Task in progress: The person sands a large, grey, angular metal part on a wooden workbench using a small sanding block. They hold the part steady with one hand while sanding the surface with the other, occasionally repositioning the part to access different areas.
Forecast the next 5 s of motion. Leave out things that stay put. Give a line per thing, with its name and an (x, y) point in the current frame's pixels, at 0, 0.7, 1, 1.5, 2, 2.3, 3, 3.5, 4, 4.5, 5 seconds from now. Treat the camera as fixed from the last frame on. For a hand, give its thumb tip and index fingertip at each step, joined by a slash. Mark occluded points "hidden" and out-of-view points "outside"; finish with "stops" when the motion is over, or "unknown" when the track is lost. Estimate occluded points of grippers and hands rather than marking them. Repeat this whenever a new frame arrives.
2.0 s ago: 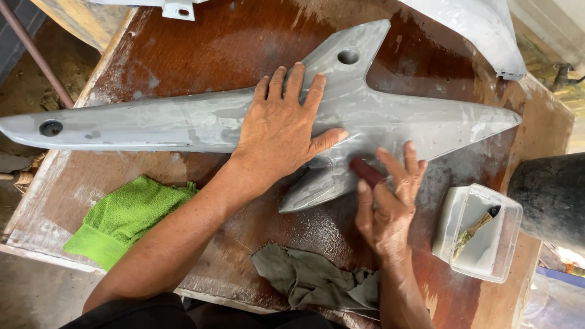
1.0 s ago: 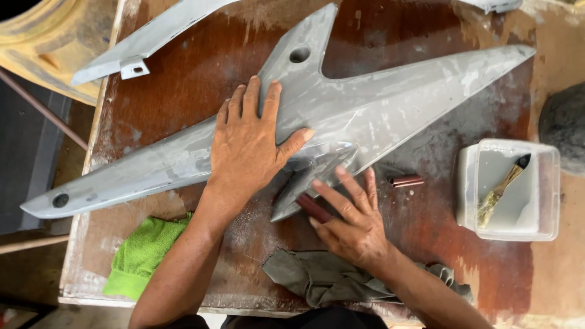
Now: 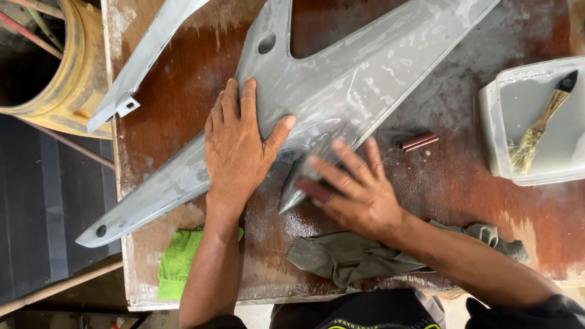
dark red sandpaper roll: (313, 189) (305, 202) (297, 218) (302, 219) (290, 225) (322, 185) (334, 163) (345, 154) (339, 161) (465, 102) (540, 98)
left hand: (293, 121)/(247, 82) (292, 123)/(247, 85) (292, 124)/(247, 87) (293, 125)/(246, 87) (293, 125)/(246, 86) (294, 125)/(246, 85) (293, 124)/(245, 85) (293, 123)/(247, 83) (297, 123)/(251, 84) (384, 138)/(374, 89) (549, 142)/(556, 102)
right hand: (313, 196)/(298, 187) (306, 211)/(289, 199) (309, 216)/(284, 212) (316, 216)/(300, 214) (307, 217)/(307, 218) (319, 189)/(304, 185) (334, 170)/(325, 163) (343, 166)/(335, 160) (345, 169)/(339, 163) (455, 123)/(456, 131) (534, 111)/(537, 106)

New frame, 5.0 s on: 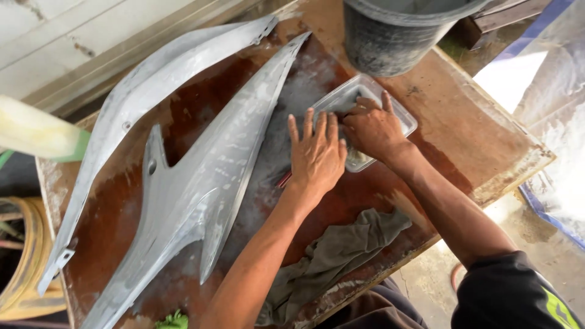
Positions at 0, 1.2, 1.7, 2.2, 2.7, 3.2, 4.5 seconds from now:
dark red sandpaper roll: (342, 119) (319, 103) (203, 212) (209, 200) (211, 217) (213, 232) (202, 211)
left hand: (342, 142)/(331, 120) (321, 142)/(312, 131) (175, 186)/(166, 168) (171, 194)/(152, 176) (178, 199)/(153, 175) (175, 198)/(150, 173) (173, 196)/(148, 173)
right hand: (344, 127)/(346, 123) (323, 112)/(316, 104) (209, 219)/(214, 214) (213, 216)/(209, 206) (212, 229)/(205, 220) (214, 234)/(206, 229) (204, 223)/(202, 215)

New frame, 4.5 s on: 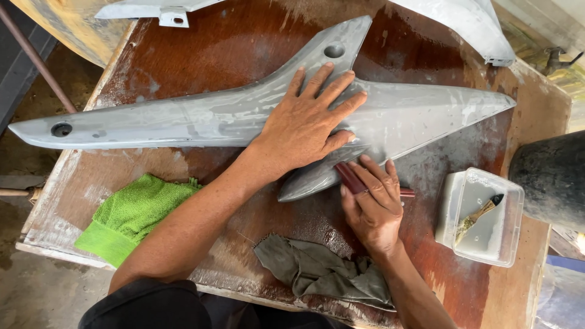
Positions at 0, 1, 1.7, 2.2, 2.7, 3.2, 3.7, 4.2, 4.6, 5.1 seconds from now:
dark red sandpaper roll: (350, 178) (317, 196) (338, 171) (313, 183) (298, 196) (310, 185) (313, 182) (294, 202) (321, 179) (345, 168)
right hand: (337, 187)/(341, 178) (315, 200)/(317, 189) (328, 182)/(327, 164) (304, 194)/(305, 179) (293, 203)/(294, 190) (303, 195)/(304, 180) (302, 195)/(302, 181) (292, 207)/(287, 193) (315, 187)/(318, 176) (335, 176)/(339, 173)

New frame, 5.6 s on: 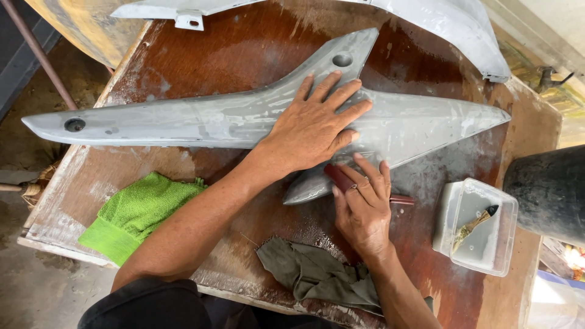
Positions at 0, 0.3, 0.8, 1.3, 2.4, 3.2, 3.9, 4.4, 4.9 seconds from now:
dark red sandpaper roll: (339, 178) (362, 169) (384, 166) (371, 167) (332, 192) (321, 198) (353, 177) (341, 181) (332, 189)
right hand: (336, 182)/(340, 177) (352, 176)/(354, 169) (373, 171)/(374, 165) (363, 174)/(365, 170) (329, 195)/(330, 184) (317, 201)/(317, 190) (340, 187)/(341, 182) (332, 191)/(332, 179) (324, 196)/(324, 181)

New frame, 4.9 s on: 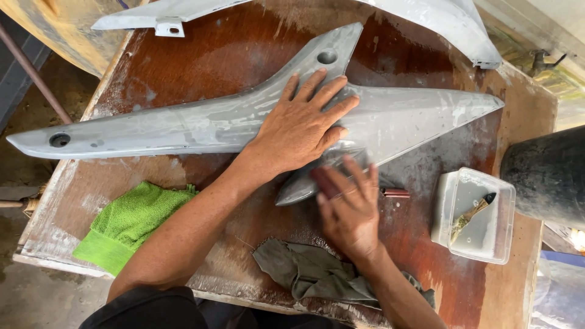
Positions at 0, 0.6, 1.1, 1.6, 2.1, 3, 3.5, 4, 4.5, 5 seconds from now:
dark red sandpaper roll: (325, 183) (317, 190) (333, 180) (344, 175) (334, 181) (299, 197) (316, 174) (312, 170) (284, 187) (341, 178)
left hand: (339, 131)/(352, 100) (340, 135)/(353, 104) (342, 135)/(354, 107) (342, 138)/(355, 109) (341, 139)/(353, 112) (343, 139)/(353, 114) (347, 135)/(354, 113) (346, 132)/(349, 112) (345, 131)/(349, 110) (340, 150)/(351, 112)
right hand: (318, 190)/(318, 176) (316, 195)/(314, 185) (328, 188)/(328, 176) (334, 185)/(333, 180) (327, 188)/(326, 183) (301, 203)/(299, 196) (317, 184)/(322, 184) (313, 181)/(321, 182) (292, 198)/(301, 201) (333, 190)/(336, 189)

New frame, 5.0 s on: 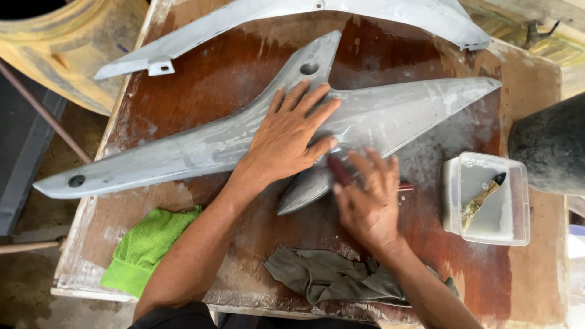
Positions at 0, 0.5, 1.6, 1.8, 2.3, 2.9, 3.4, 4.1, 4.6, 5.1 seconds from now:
dark red sandpaper roll: (339, 170) (317, 203) (347, 180) (356, 171) (364, 163) (350, 175) (349, 172) (323, 195) (316, 195) (296, 219)
left hand: (332, 142)/(336, 103) (336, 152)/(339, 106) (336, 151)/(338, 105) (337, 151)/(338, 105) (340, 150)/(339, 104) (339, 152)/(339, 106) (341, 152)/(339, 105) (337, 153)/(336, 108) (333, 155)/(333, 110) (332, 156)/(332, 111)
right hand: (332, 184)/(337, 181) (317, 209)/(313, 193) (342, 189)/(340, 172) (352, 180)/(352, 161) (357, 175)/(359, 156) (348, 184)/(346, 166) (344, 185)/(344, 166) (323, 203)/(320, 186) (313, 210)/(309, 192) (299, 225)/(293, 213)

